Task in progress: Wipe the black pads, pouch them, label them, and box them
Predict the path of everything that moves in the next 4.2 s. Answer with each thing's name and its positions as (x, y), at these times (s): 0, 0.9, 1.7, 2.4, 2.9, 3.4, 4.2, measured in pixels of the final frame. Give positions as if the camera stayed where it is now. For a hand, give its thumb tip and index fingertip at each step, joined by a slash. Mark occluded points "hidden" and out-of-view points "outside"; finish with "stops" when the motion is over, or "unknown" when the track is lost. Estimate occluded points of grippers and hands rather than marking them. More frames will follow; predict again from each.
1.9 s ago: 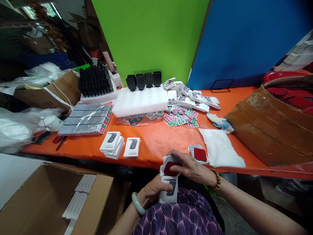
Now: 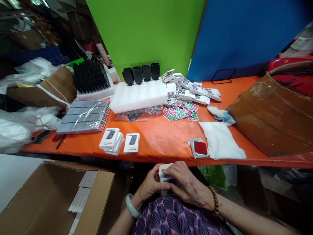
white product box: (166, 179) (169, 183) (167, 186) (166, 186) (160, 158) (130, 139) (129, 140)
white product box: hidden hidden hidden hidden hidden (194, 98) (173, 117)
left hand: (171, 188)/(168, 168) (165, 179)/(163, 172) (164, 176)/(162, 176) (163, 173)/(163, 177) (164, 163)/(156, 147) (133, 140)/(126, 131) (147, 137)/(160, 138)
right hand: (169, 185)/(162, 176) (172, 174)/(170, 174) (168, 175)/(168, 178) (165, 171)/(169, 176) (162, 151)/(163, 150) (189, 94)/(195, 89) (181, 125)/(177, 118)

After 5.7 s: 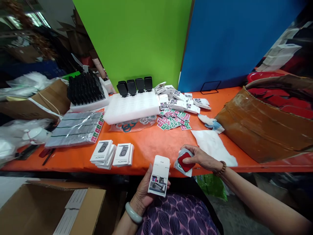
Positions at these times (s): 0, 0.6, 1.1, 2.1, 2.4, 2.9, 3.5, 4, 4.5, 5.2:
white product box: (159, 178) (167, 197) (166, 188) (172, 195) (168, 197) (167, 196) (165, 196) (166, 203) (167, 223) (168, 234)
red-faced pad in clear pouch: (185, 162) (180, 170) (182, 163) (175, 176) (169, 177) hidden hidden hidden hidden hidden
left hand: (154, 164)/(167, 170) (169, 186)/(168, 175) (173, 187)/(176, 180) (181, 203)/(183, 186) (173, 205)/(180, 189) (174, 208)/(179, 188) (164, 189)/(157, 179) (163, 188)/(160, 193) (165, 205)/(162, 202) (163, 205)/(161, 206)
right hand: (183, 161)/(183, 155) (178, 169)/(182, 165) (179, 162)/(183, 160) (174, 181)/(174, 174) (168, 182)/(165, 171) (167, 194)/(163, 189) (171, 185)/(170, 180) (167, 191)/(168, 193) (171, 204)/(171, 205) (166, 204)/(170, 208)

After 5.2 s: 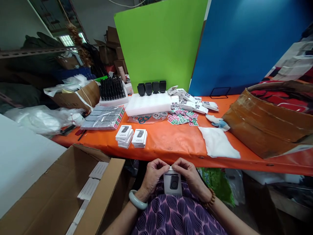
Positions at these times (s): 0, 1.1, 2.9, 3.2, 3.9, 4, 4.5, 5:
white product box: (173, 183) (140, 130) hidden hidden (114, 125) stops
stack of white product boxes: (139, 138) (139, 138) hidden hidden (116, 130) stops
stack of white product boxes: (124, 136) (124, 136) (115, 135) (109, 134) (103, 127) stops
left hand: (170, 166)/(168, 169) (133, 145)/(133, 146) (120, 126)/(119, 135) (113, 125)/(112, 131) (111, 117)/(106, 114) (120, 118)/(116, 113) (161, 136)/(159, 132) (161, 138)/(159, 134)
right hand: (173, 166)/(175, 171) (145, 127)/(147, 129) unknown

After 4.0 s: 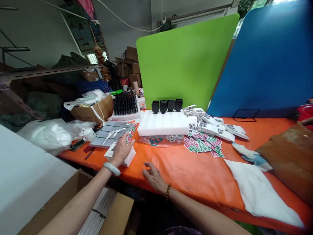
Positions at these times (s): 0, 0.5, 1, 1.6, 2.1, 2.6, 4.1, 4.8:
blue and white wiping cloth: (252, 157) (252, 157) (252, 157) (252, 157) (252, 157) (252, 157) (252, 157) (239, 146)
left hand: (133, 141)/(130, 135) (178, 167)/(175, 159) (178, 169)/(175, 162) (178, 169)/(176, 162) (179, 169)/(176, 162) (182, 168)/(178, 161) (180, 168)/(176, 161) (177, 169)/(174, 162)
right hand: (144, 169)/(143, 165) (197, 175)/(194, 168) (197, 175)/(193, 168) (197, 176)/(193, 168) (197, 174)/(193, 169) (198, 173)/(195, 173) (196, 173)/(194, 172) (243, 149)/(238, 150)

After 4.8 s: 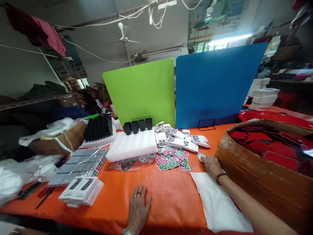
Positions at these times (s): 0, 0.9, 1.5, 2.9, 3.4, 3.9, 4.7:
blue and white wiping cloth: (203, 158) (174, 174) (143, 131) (156, 116) (159, 151) (134, 189) (169, 179)
black folding pad: (149, 124) (149, 124) (149, 124) (149, 119) (148, 158) (150, 170) (152, 196)
left hand: (148, 197)/(146, 188) (145, 195)/(144, 185) (131, 145)/(127, 142) (147, 148)/(144, 142) (139, 150)/(149, 154) unknown
right hand: (205, 161)/(203, 162) (166, 160)/(169, 158) (139, 127)/(139, 125) (150, 114)/(151, 113) (151, 146)/(152, 147) (137, 180)/(135, 176) (160, 164)/(163, 174)

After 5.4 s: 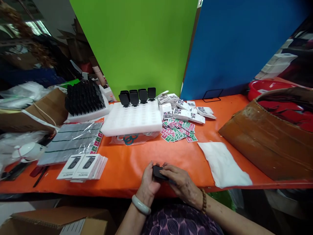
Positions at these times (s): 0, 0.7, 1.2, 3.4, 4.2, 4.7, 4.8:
blue and white wiping cloth: (192, 159) (202, 166) (159, 98) (158, 156) (157, 174) (156, 189) (160, 176)
black folding pad: (159, 173) (192, 173) (192, 168) stops
black folding pad: (152, 94) (152, 94) (152, 94) (166, 172) (157, 170) (163, 182) (164, 184)
left hand: (154, 161)/(157, 163) (147, 140)/(145, 138) (147, 126)/(139, 119) (163, 158)/(168, 159) (151, 158)/(154, 160) (159, 161)/(166, 166) (160, 161)/(165, 164)
right hand: (167, 180)/(158, 176) (194, 161)/(192, 158) (154, 92)/(154, 90) (157, 145)/(156, 148) (160, 169)/(156, 170) (149, 164)/(146, 167) (153, 159)/(151, 161)

